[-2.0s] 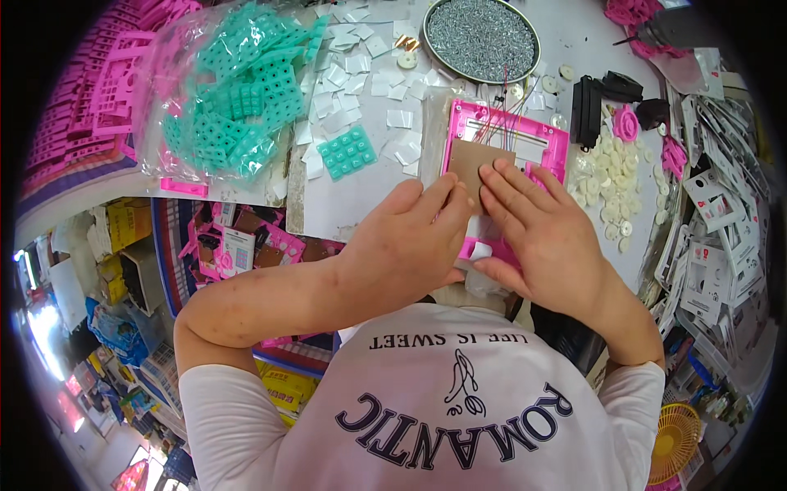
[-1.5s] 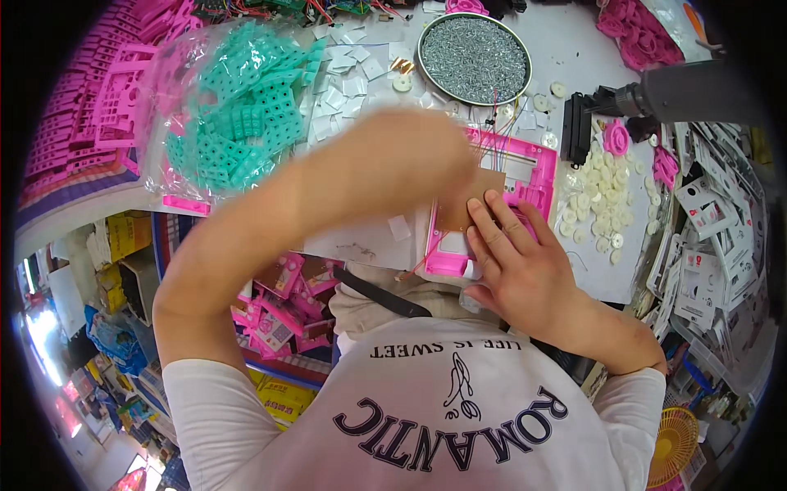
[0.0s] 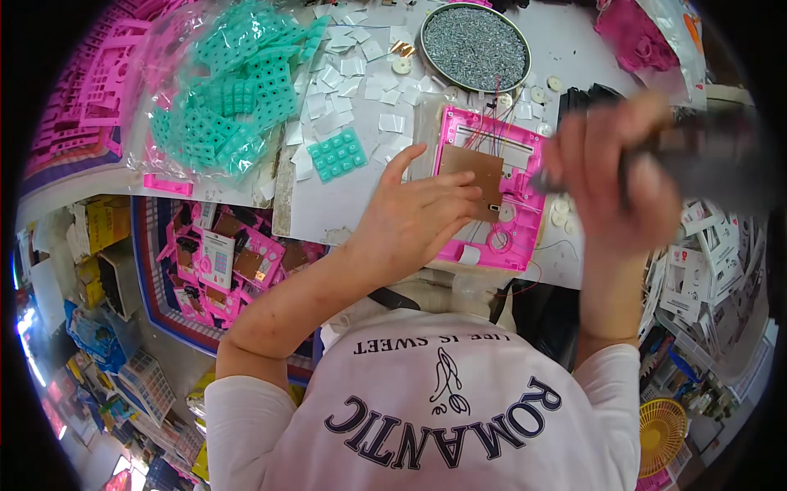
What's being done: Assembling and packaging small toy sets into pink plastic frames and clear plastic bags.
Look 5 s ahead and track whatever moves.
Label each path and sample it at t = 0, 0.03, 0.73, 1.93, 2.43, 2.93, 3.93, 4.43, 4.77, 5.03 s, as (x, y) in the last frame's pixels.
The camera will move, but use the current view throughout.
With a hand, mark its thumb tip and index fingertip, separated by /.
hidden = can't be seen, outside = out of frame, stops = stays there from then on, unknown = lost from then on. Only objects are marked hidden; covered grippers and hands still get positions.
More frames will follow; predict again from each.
gray electric screwdriver: (670, 157) (654, 194) (621, 251) (680, 246) (685, 237) (664, 257) (639, 207) (643, 225) (627, 213) (616, 179)
left hand: (464, 220)/(470, 212) (463, 219)/(469, 211) (460, 248)/(473, 145) (481, 34)/(469, 31) (491, 44)/(474, 44) (476, 213)/(476, 209) (462, 214)/(460, 210) (464, 200)/(463, 192) (454, 188)/(453, 180) (453, 192)/(433, 138)
right hand: (666, 177)/(610, 121) (653, 216)/(603, 155) (554, 261)/(545, 209) (668, 282)/(650, 210) (680, 278)/(662, 200) (671, 312)/(656, 232) (555, 192)/(552, 169) (638, 281)/(598, 197) (628, 270)/(582, 174) (578, 200)/(534, 136)

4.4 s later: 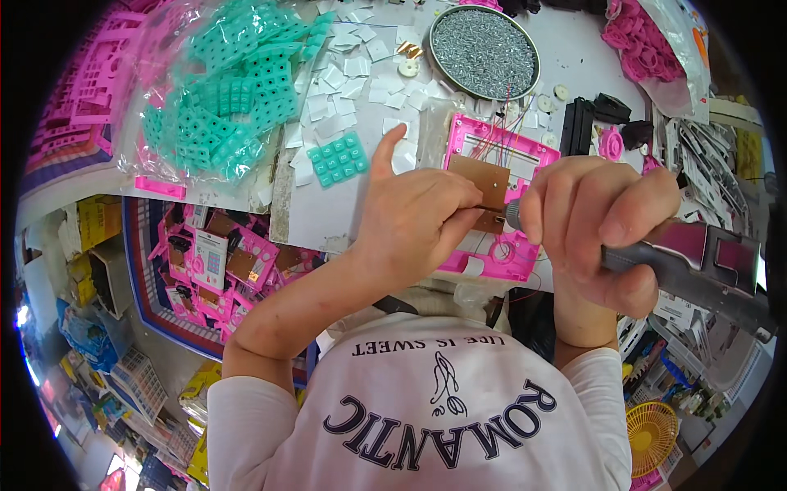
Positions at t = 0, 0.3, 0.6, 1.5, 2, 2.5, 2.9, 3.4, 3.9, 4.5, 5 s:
gray electric screwdriver: (652, 255) (639, 244) (632, 210) (692, 122) stops
copper foil tab with white backing: (473, 266) (473, 266) (473, 266) (473, 239) (470, 225) (466, 224) (468, 219) (469, 221) stops
left hand: (468, 211)/(469, 204) (458, 198)/(459, 192) (457, 203)/(441, 148) (464, 247)/(458, 241) (453, 232)/(454, 220) (452, 232)/(454, 219) (449, 225)/(453, 216) (451, 218)/(456, 214) (444, 227)/(446, 219) (451, 230)/(450, 227) (451, 227)/(451, 227)
right hand: (646, 316)/(615, 232) (639, 309)/(605, 213) (600, 239)/(559, 167) (530, 219)/(569, 160) (482, 219)/(482, 211) (473, 221)/(482, 215) (479, 223)/(482, 214) (479, 223)/(481, 215) (479, 222)/(481, 214) (478, 233)/(479, 215) (475, 243)/(476, 231)

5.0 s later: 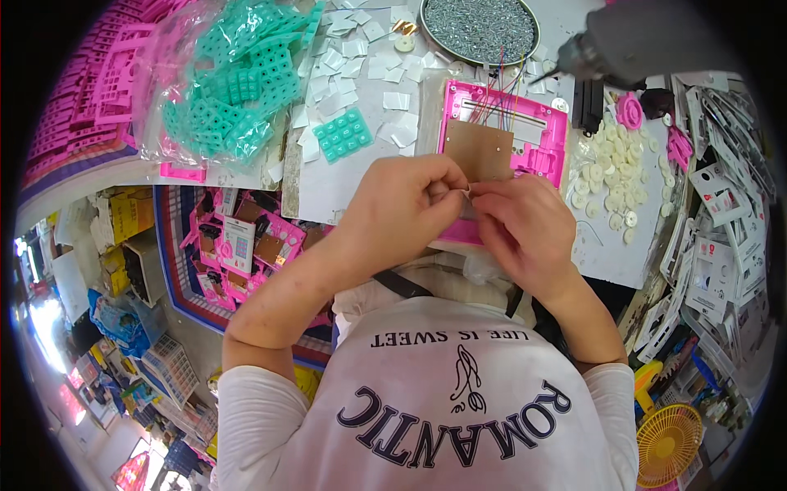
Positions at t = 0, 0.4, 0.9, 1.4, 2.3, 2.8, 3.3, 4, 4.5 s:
copper foil tab with white backing: (467, 191) (473, 192) (467, 210) (458, 206) (444, 201) (449, 205) stops
left hand: (456, 196)/(458, 197) (466, 198)/(466, 199) (467, 187)/(469, 190) (455, 205)/(464, 196) (420, 246)/(407, 233) (433, 279)/(444, 255) (470, 251)/(493, 212) (423, 245)/(444, 214) (470, 288)/(501, 247)
right hand: (482, 213)/(480, 198) (484, 207)/(484, 194) (482, 227)/(482, 208) (479, 230)/(470, 209) (492, 246)/(455, 201) (499, 247)/(466, 204) (508, 251)/(517, 224) (528, 269)/(532, 259) (518, 255)/(532, 249)

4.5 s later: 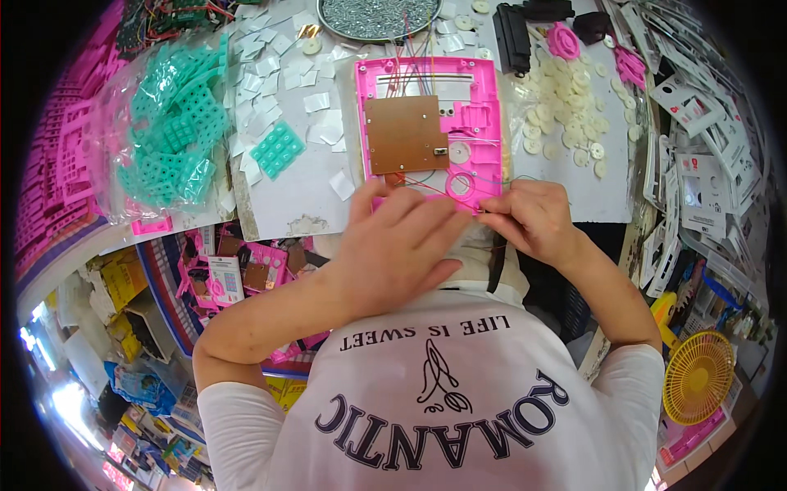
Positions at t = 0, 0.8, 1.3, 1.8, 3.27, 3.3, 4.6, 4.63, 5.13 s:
left hand: (441, 264)/(458, 214) (438, 206)/(453, 180) (402, 80)/(399, 49) (408, 68)/(412, 52) (437, 112)/(441, 105) (436, 112)/(440, 105) (442, 93)/(435, 91) (441, 93)/(436, 91) (448, 104)/(442, 94)
right hand: (483, 218)/(495, 208) (448, 102)/(465, 94) (433, 97)/(432, 87) (458, 138)/(417, 123) (463, 146)/(464, 132) (463, 146)/(464, 132) (466, 122)/(460, 104) (467, 126)/(459, 106) (474, 153)/(456, 115)

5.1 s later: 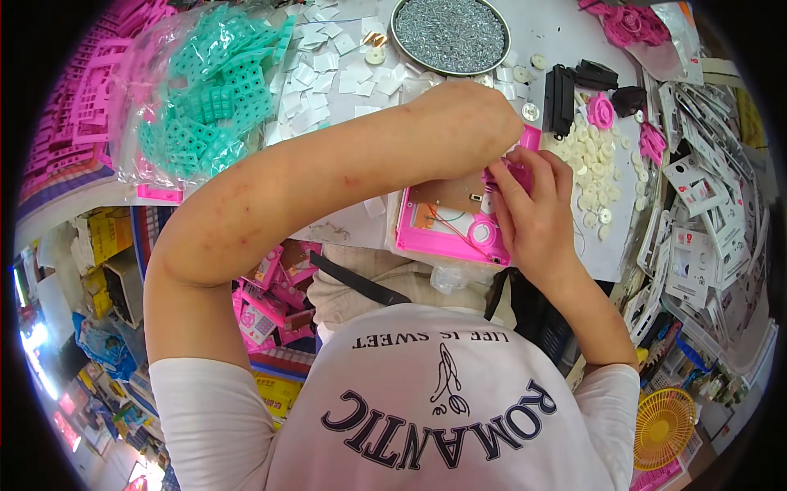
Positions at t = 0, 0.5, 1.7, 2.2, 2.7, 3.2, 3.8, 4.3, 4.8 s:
long black plastic part: (559, 99) (559, 99) (559, 99) (559, 99) (559, 99) (559, 99) (559, 99) (574, 109) (465, 187)
left hand: (487, 149)/(484, 138) (334, 22)/(325, 19) (463, 134)/(462, 121) (454, 141)/(449, 127) (448, 156)/(453, 146) (452, 168)/(456, 159) (450, 169)/(456, 161) (433, 151)/(434, 143) (434, 150)/(432, 142)
right hand: (499, 199)/(493, 162) (489, 201)/(495, 157) (505, 164)/(508, 130) (499, 174)/(496, 152) (479, 174)/(484, 151) (486, 195)/(470, 144) (502, 201)/(482, 142) (583, 121)/(572, 92) (508, 176)/(502, 123)

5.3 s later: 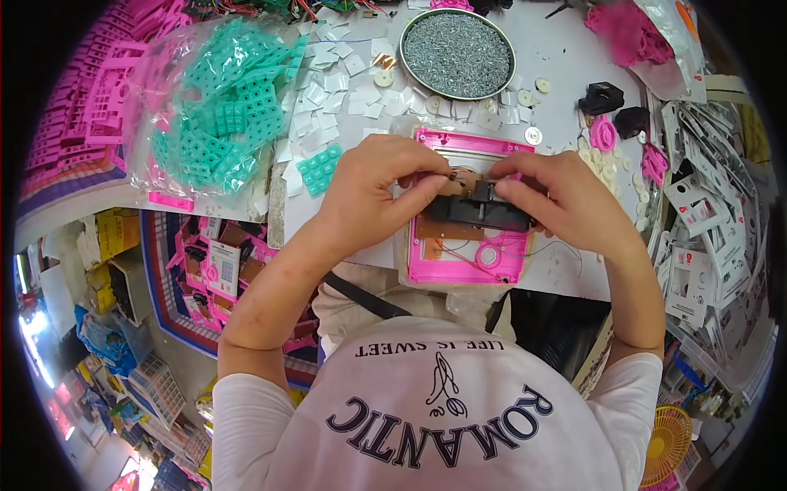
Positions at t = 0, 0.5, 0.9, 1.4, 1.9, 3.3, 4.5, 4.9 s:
left hand: (440, 183)/(444, 171) (452, 192)/(463, 182) (452, 195)/(461, 183) (446, 188)/(451, 179) (450, 207)/(457, 195) (464, 183)/(452, 176) (470, 182)/(459, 174) (463, 182)/(455, 177)
right hand: (499, 194)/(499, 170) (500, 230)/(497, 185) (498, 227)/(490, 187) (497, 224)/(489, 182) (502, 233)/(483, 196) (495, 244)/(485, 192) (496, 231)/(485, 192) (496, 228)/(487, 187)

